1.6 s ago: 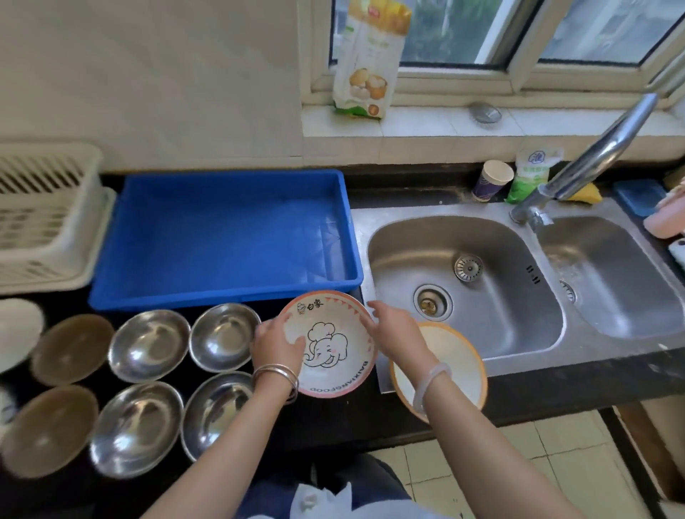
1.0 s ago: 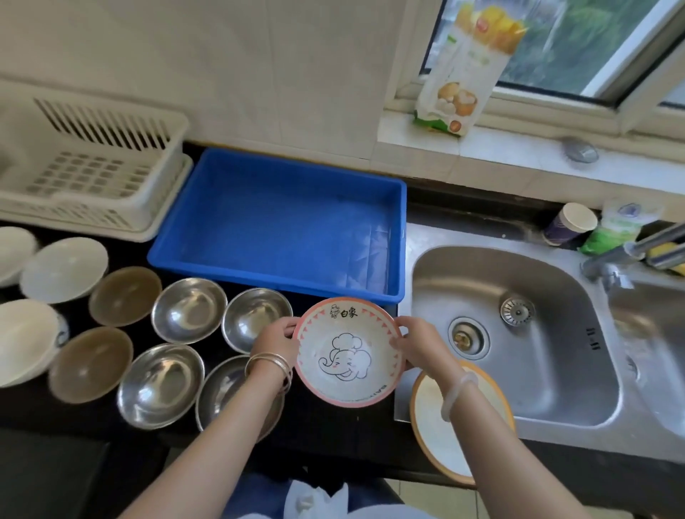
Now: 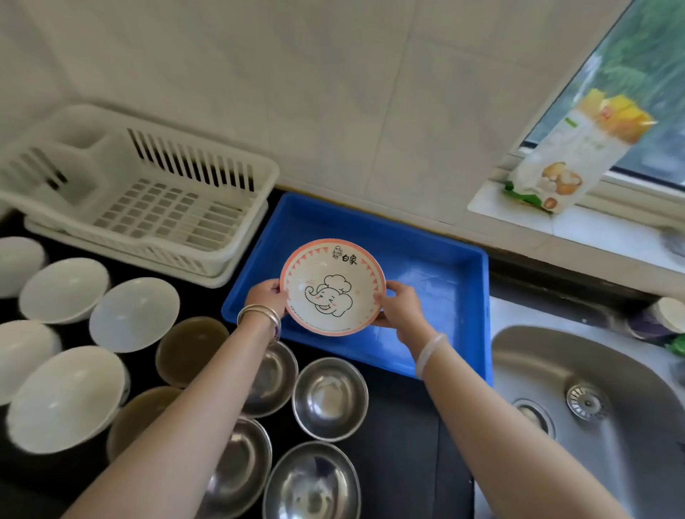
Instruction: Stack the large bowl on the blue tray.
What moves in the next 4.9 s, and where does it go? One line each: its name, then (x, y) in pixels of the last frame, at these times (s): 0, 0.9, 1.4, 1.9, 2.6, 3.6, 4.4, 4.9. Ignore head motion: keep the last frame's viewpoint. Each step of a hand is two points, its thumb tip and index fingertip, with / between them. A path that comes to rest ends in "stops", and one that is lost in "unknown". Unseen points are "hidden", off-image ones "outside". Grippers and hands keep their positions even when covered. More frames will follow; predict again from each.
large elephant-print bowl with pink rim: (333, 287) (317, 272) (313, 244) (315, 244) (318, 260) stops
large white bowl with orange rim: outside outside outside outside outside (488, 419) (323, 240) (316, 241)
left hand: (286, 295)/(298, 291) (285, 297)/(286, 285) (285, 262)/(285, 260) (292, 271)/(294, 263) (491, 471)/(489, 449) (450, 394)/(445, 390) (285, 244)/(284, 232) (280, 249)/(280, 238)
right hand: (377, 295)/(377, 284) (349, 295)/(349, 291) (342, 269)/(344, 267) (346, 265)/(343, 265) (556, 483)/(550, 464) (545, 434)/(550, 432) (362, 240)/(359, 237) (352, 241)/(349, 240)

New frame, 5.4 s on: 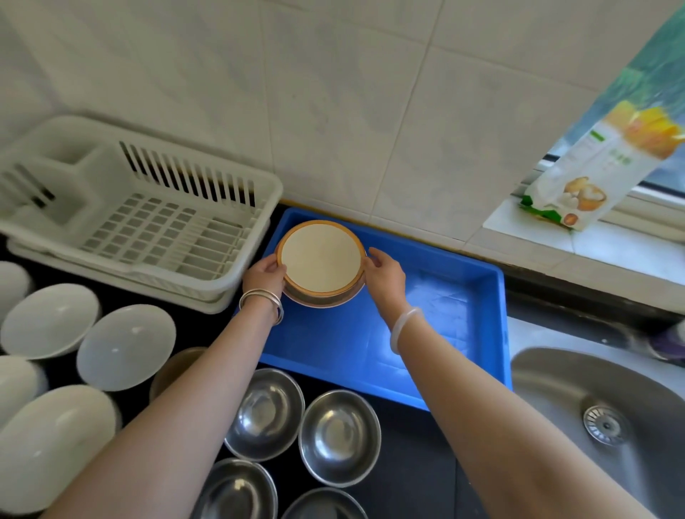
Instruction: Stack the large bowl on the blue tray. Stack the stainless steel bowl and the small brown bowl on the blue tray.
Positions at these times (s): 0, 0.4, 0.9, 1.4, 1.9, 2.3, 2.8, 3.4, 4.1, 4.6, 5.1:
stainless steel bowl: (339, 438) (339, 438) (340, 439) (373, 454) (388, 485) (376, 488) (370, 479) (411, 344) (408, 297) (404, 273) (404, 274)
stainless steel bowl: (325, 507) (325, 507) (325, 507) (335, 508) (355, 474) (360, 474) (364, 475) (404, 348) (403, 303) (400, 279) (404, 283)
left hand: (285, 268)/(277, 256) (290, 386)/(289, 375) (294, 505)/(297, 474) (315, 478)/(315, 478) (322, 460)/(326, 454) (329, 471)/(327, 448) (331, 477)/(327, 453) (374, 350)/(367, 332) (382, 302)/(375, 298) (381, 286)/(378, 281) (378, 295)/(369, 290)
right hand: (367, 256)/(371, 250) (383, 346)/(374, 345) (367, 434)/(362, 428) (408, 450)/(394, 444) (422, 469)/(417, 475) (403, 464)/(407, 463) (397, 462)/(392, 454) (440, 339)/(436, 336) (431, 304)/(429, 303) (426, 285)/(424, 285) (443, 292)/(433, 291)

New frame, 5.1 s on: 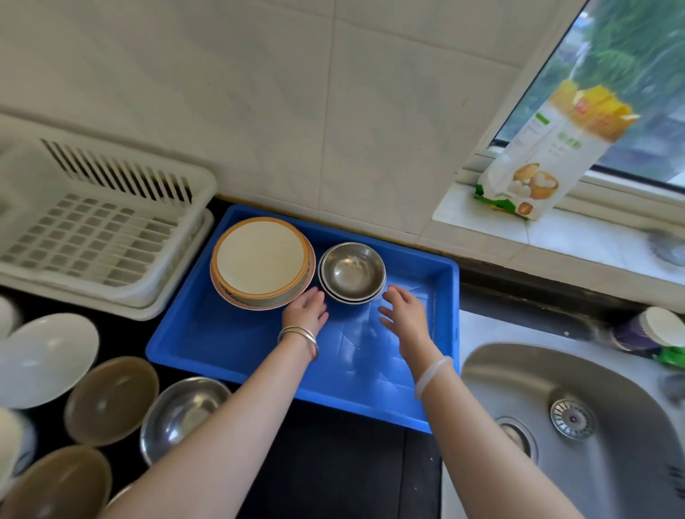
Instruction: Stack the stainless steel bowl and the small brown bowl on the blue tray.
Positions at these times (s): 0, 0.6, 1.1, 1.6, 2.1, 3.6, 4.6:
stainless steel bowl: (184, 419) (184, 419) (193, 426) outside (185, 509) (357, 266) (354, 269)
stainless steel bowl: outside outside outside outside outside (357, 272) (353, 275)
left hand: (322, 295)/(316, 290) (160, 497)/(154, 472) outside outside outside (329, 274)/(330, 276) (320, 300)/(310, 290)
right hand: (390, 289)/(382, 288) (253, 418)/(251, 412) (234, 426)/(221, 429) (222, 485)/(217, 493) (219, 488)/(223, 463) (386, 276)/(380, 275) (385, 285)/(382, 282)

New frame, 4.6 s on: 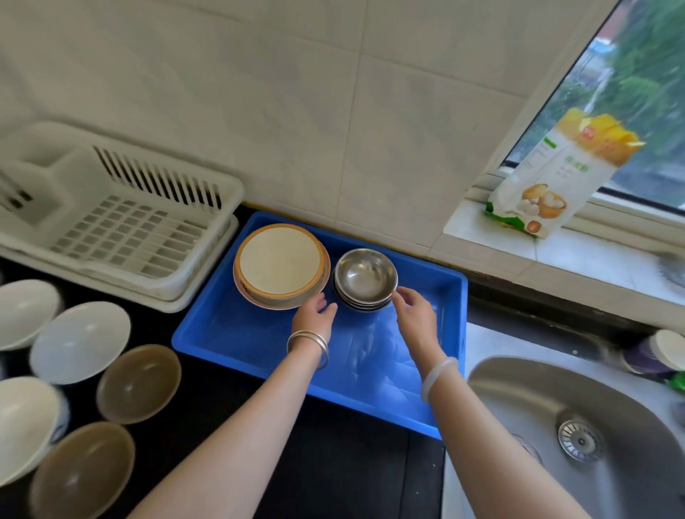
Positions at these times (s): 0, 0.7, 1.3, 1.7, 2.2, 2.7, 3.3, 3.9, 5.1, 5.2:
small brown bowl: (139, 383) (139, 383) (133, 387) (74, 467) (88, 467) (127, 433) (385, 338) (418, 319) (424, 297) (424, 297)
small brown bowl: (82, 471) (82, 471) (93, 468) (85, 479) (97, 470) (134, 434) (386, 341) (418, 323) (423, 300) (423, 300)
left hand: (333, 303)/(324, 293) (106, 493)/(89, 474) (69, 510)/(50, 492) (34, 509)/(49, 486) (50, 502)/(57, 481) (82, 457)/(87, 435) (355, 342)/(356, 329) (397, 328)/(399, 318) (385, 323)/(386, 315) (367, 328)/(373, 322)
right hand: (395, 292)/(393, 289) (202, 404)/(201, 401) (179, 386)/(162, 392) (126, 439)/(117, 447) (129, 450)/(136, 436) (165, 425)/(160, 409) (402, 367)/(395, 357) (419, 343)/(418, 335) (431, 331)/(425, 329) (417, 338)/(407, 336)

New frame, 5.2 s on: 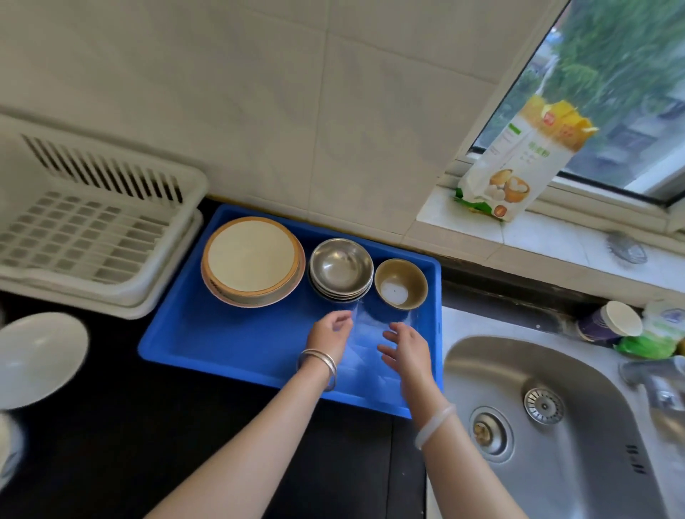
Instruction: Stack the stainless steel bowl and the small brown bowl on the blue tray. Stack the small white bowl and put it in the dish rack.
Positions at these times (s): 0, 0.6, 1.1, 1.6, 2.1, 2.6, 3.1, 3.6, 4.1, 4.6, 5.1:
small white bowl: (37, 358) (37, 358) (51, 353) outside outside outside outside (4, 179) (53, 187) (56, 189) (31, 184)
small white bowl: (9, 449) (9, 449) outside outside outside outside outside (23, 195) (64, 199) (64, 200) (37, 195)
left hand: (349, 320)/(353, 313) outside outside outside outside outside outside outside outside/(10, 196) (6, 201)/(20, 198) outside
right hand: (397, 326)/(387, 324) (95, 384)/(107, 380) (82, 375)/(90, 359) (3, 419)/outside (1, 441)/outside outside/(17, 414) outside (34, 185)/(40, 175) (79, 192)/(80, 190) (78, 182)/(79, 186) (59, 167)/(56, 175)

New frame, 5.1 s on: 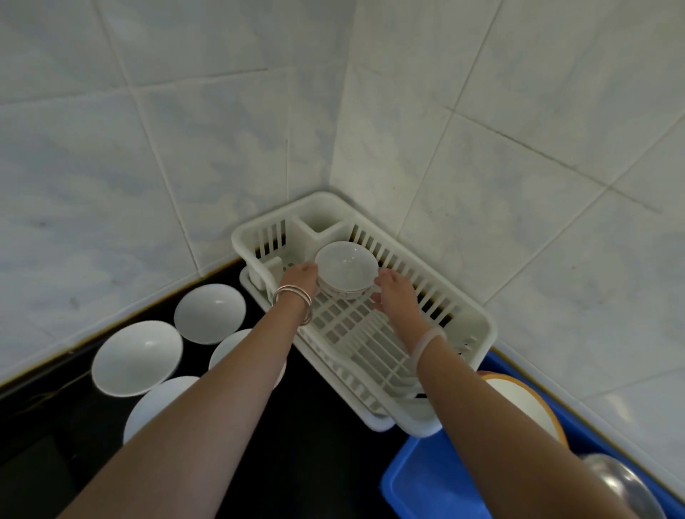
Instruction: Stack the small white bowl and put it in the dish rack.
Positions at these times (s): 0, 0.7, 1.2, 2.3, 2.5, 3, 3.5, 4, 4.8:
small white bowl: (242, 356) (242, 356) (251, 367) (177, 415) (177, 416) (228, 351) (391, 302) (410, 313) (411, 319)
small white bowl: (156, 407) (156, 407) (179, 420) (181, 426) (181, 425) (231, 361) (389, 312) (407, 324) (408, 329)
left hand: (313, 266)/(325, 278) (168, 420)/(163, 394) (131, 446)/(128, 420) (133, 441)/(138, 428) (131, 439)/(136, 424) (175, 362)/(177, 348) (359, 301)/(361, 298) (385, 316)/(382, 316) (383, 315)/(389, 313)
right hand: (384, 270)/(372, 270) (279, 379)/(284, 385) (277, 384)/(276, 377) (214, 414)/(214, 415) (206, 423)/(214, 390) (260, 364)/(265, 333) (414, 297)/(415, 300) (430, 303)/(433, 307) (439, 305)/(436, 313)

